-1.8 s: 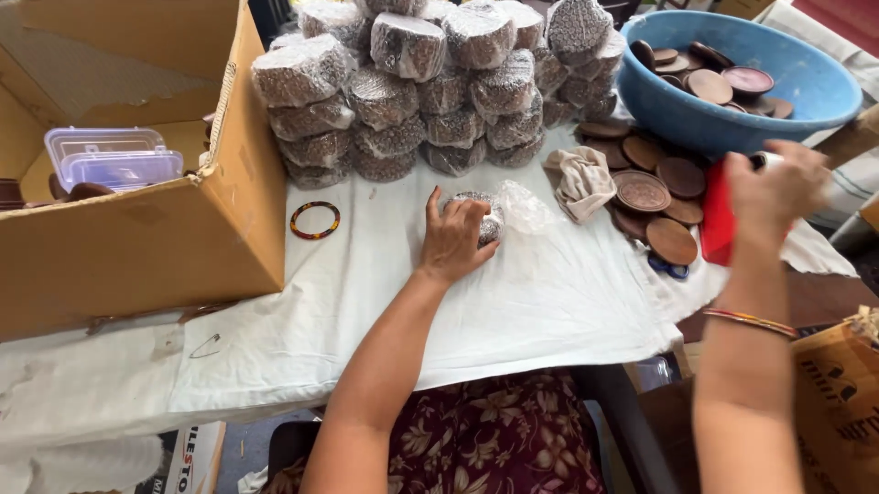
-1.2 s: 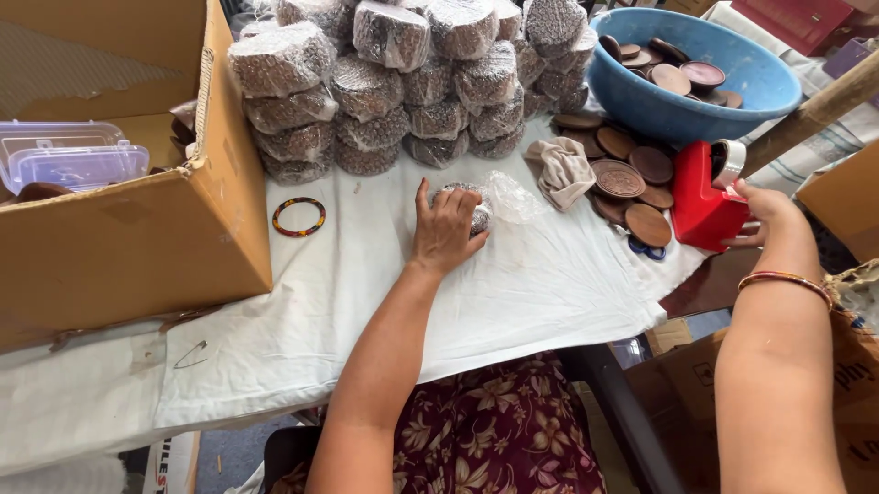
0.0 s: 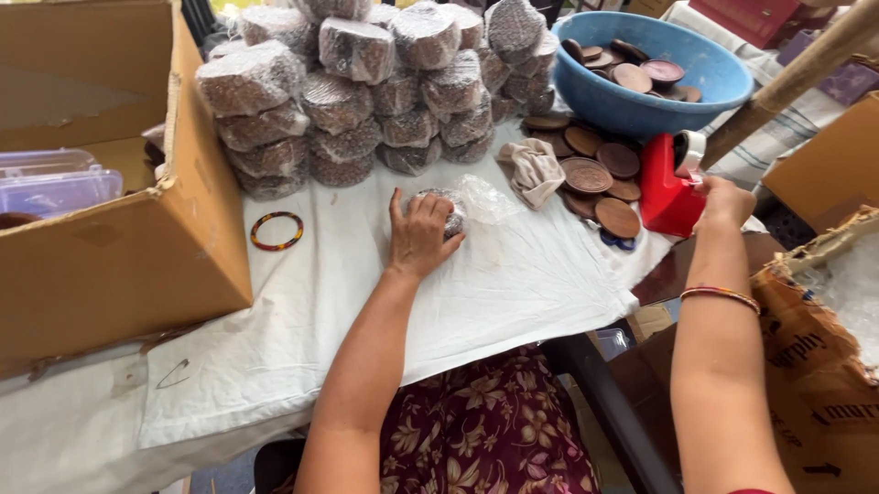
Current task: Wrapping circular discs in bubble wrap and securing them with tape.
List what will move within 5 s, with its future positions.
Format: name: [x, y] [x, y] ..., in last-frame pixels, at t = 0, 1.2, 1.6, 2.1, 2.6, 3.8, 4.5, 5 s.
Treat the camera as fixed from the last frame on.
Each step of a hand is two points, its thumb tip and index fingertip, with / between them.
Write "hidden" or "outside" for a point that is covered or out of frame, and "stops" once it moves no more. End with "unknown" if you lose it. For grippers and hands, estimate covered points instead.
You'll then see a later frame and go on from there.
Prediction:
left hand: [463, 237]/[450, 207] [463, 239]/[448, 210] [465, 239]/[447, 202] [460, 242]/[437, 194] [447, 222]/[418, 176] [424, 219]/[384, 162] [420, 205]/[381, 162] [420, 205]/[372, 162]
right hand: [704, 178]/[704, 182] [695, 192]/[690, 200] [684, 205]/[680, 208] [498, 170]/[491, 176] [443, 186]/[437, 195] [431, 205]/[436, 184] [426, 199]/[429, 193] [429, 212]/[425, 203]

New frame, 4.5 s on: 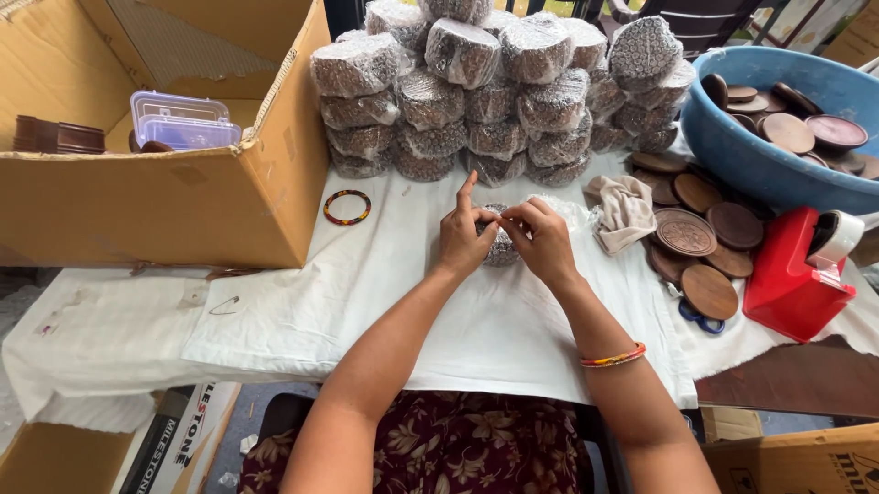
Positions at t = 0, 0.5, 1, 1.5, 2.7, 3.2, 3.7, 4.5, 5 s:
bubble-wrapped bundle of discs: [500, 239] [501, 239] [500, 234] [500, 232] [493, 236] [488, 238] stops
left hand: [497, 223]/[470, 171] [496, 223]/[461, 170] [496, 230]/[478, 171] [511, 244]/[508, 226] [473, 207]/[474, 207] [459, 196]/[459, 196] [470, 211]/[457, 219] [370, 174]/[403, 184] [399, 180]/[344, 167]
right hand: [503, 219]/[508, 214] [504, 233]/[503, 222] [503, 237]/[509, 216] [519, 221]/[522, 214] [523, 223]/[515, 210] [511, 220]/[508, 209] [493, 237]/[498, 217] stops

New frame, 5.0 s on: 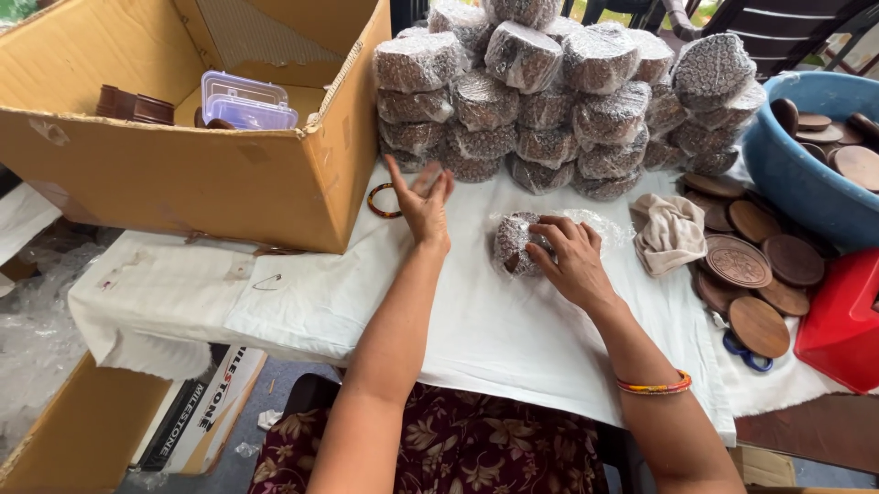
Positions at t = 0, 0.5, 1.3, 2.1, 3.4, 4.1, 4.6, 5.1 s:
bubble-wrapped bundle of discs: [518, 243] [520, 247] [528, 259] [528, 273] [534, 266] [524, 272] stops
blue-handled scissors: [744, 350] [744, 350] [744, 350] [744, 350] [744, 350] [744, 350] [744, 350] [719, 376]
left hand: [441, 176]/[388, 158] [502, 211]/[494, 190] [525, 217]/[492, 165] [537, 250]/[542, 238] [555, 272]/[547, 210] [539, 257]/[531, 230] [517, 209]/[502, 200] [506, 210]/[512, 192]
right hand: [530, 248]/[531, 229] [538, 240]/[555, 240] [552, 231]/[555, 219] [556, 235]/[575, 196] [558, 230]/[572, 213] [700, 240]/[738, 243] [715, 360]/[747, 349] [720, 358]/[750, 392]

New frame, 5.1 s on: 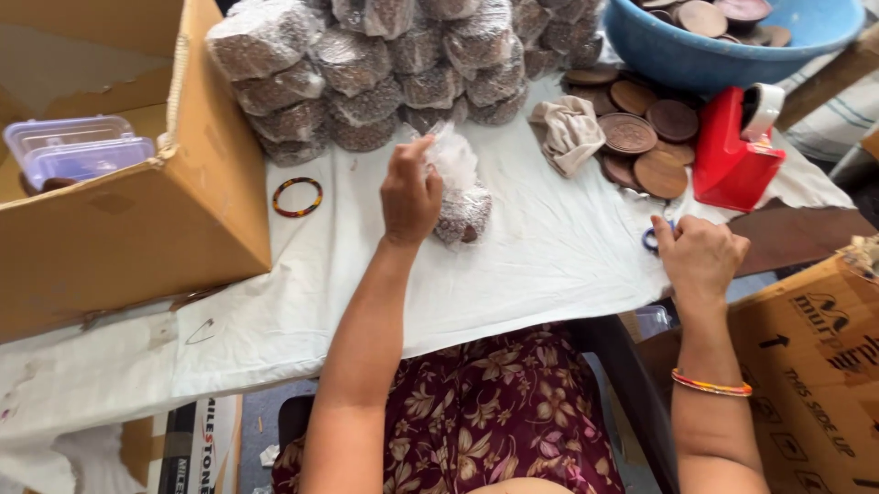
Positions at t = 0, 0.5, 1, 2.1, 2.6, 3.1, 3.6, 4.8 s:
bubble-wrapped bundle of discs: [461, 214] [461, 214] [456, 210] [441, 205] [463, 199] stops
blue-handled scissors: [655, 236] [669, 262] [689, 182] [477, 171] [448, 230] [451, 222] [450, 225] [454, 228]
left hand: [427, 161]/[426, 141] [421, 158]/[447, 138] [436, 176]/[422, 124] [421, 156]/[391, 147] [405, 158]/[394, 154] [429, 171]/[417, 154] [428, 164]/[414, 191] [429, 173]/[402, 151]
right hand: [651, 222]/[681, 240] [661, 270]/[698, 269] [695, 202]/[714, 190] [491, 136]/[466, 201] [457, 208]/[447, 261] [459, 200]/[446, 253] [453, 207]/[446, 257] [456, 212]/[450, 262]

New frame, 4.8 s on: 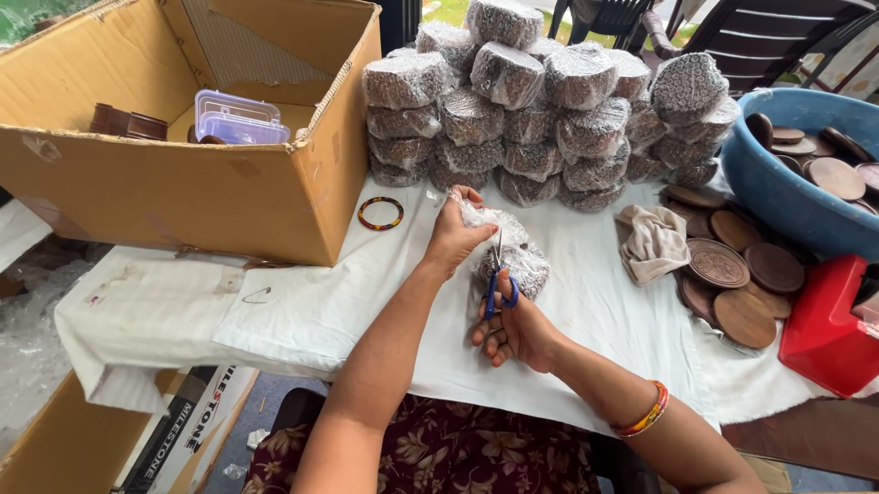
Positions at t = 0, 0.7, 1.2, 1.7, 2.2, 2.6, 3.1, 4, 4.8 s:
blue-handled scissors: [500, 284] [499, 288] [499, 288] [500, 293] [504, 284] [508, 280] [509, 281] [508, 278] [517, 272]
left hand: [497, 228]/[480, 201] [491, 218]/[473, 203] [487, 219]/[479, 207] [499, 216]/[491, 204] [492, 221]/[479, 206] [501, 226]/[490, 203] [501, 227]/[488, 197] [498, 221]/[497, 199] [501, 226]/[503, 203]
right hand: [508, 271]/[486, 316] [505, 272]/[483, 316] [508, 274]/[485, 319] [508, 276]/[488, 320] [513, 272]/[486, 315] [520, 267]/[492, 311] [514, 274]/[506, 309] [519, 267]/[494, 309] [526, 258]/[504, 302]

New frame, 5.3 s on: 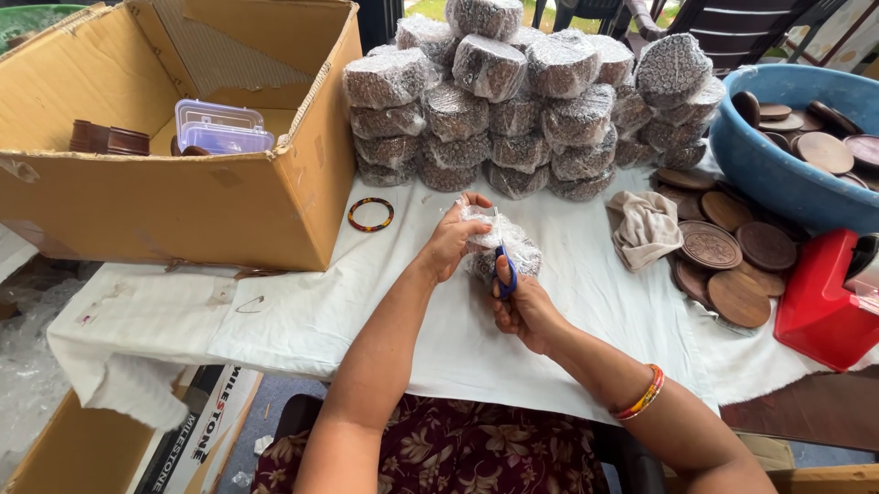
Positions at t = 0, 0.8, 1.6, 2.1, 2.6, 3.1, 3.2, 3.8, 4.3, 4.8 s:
blue-handled scissors: [504, 268] [514, 250] [567, 225] [586, 241] [555, 243] [573, 238] [573, 238] hidden hidden hidden
bubble wrap scrap: hidden [476, 220] [413, 188] [460, 190] [311, 213] [189, 221] [195, 222] [217, 267] hidden hidden
left hand: [486, 227]/[486, 204] [486, 224]/[488, 206] [362, 186]/[401, 133] [440, 164]/[439, 176] [340, 201]/[339, 167] [215, 255]/[214, 202] [208, 261]/[224, 193] [189, 242]/[204, 249] [507, 213]/[490, 200] [527, 237]/[509, 208]
right hand: [508, 256]/[502, 295] [536, 238]/[509, 283] [549, 234]/[570, 234] [588, 263]/[619, 228] [576, 251]/[568, 242] [513, 220]/[522, 193] [507, 226]/[516, 199] [540, 238]/[534, 226] [538, 209]/[537, 215] [522, 215]/[530, 190]

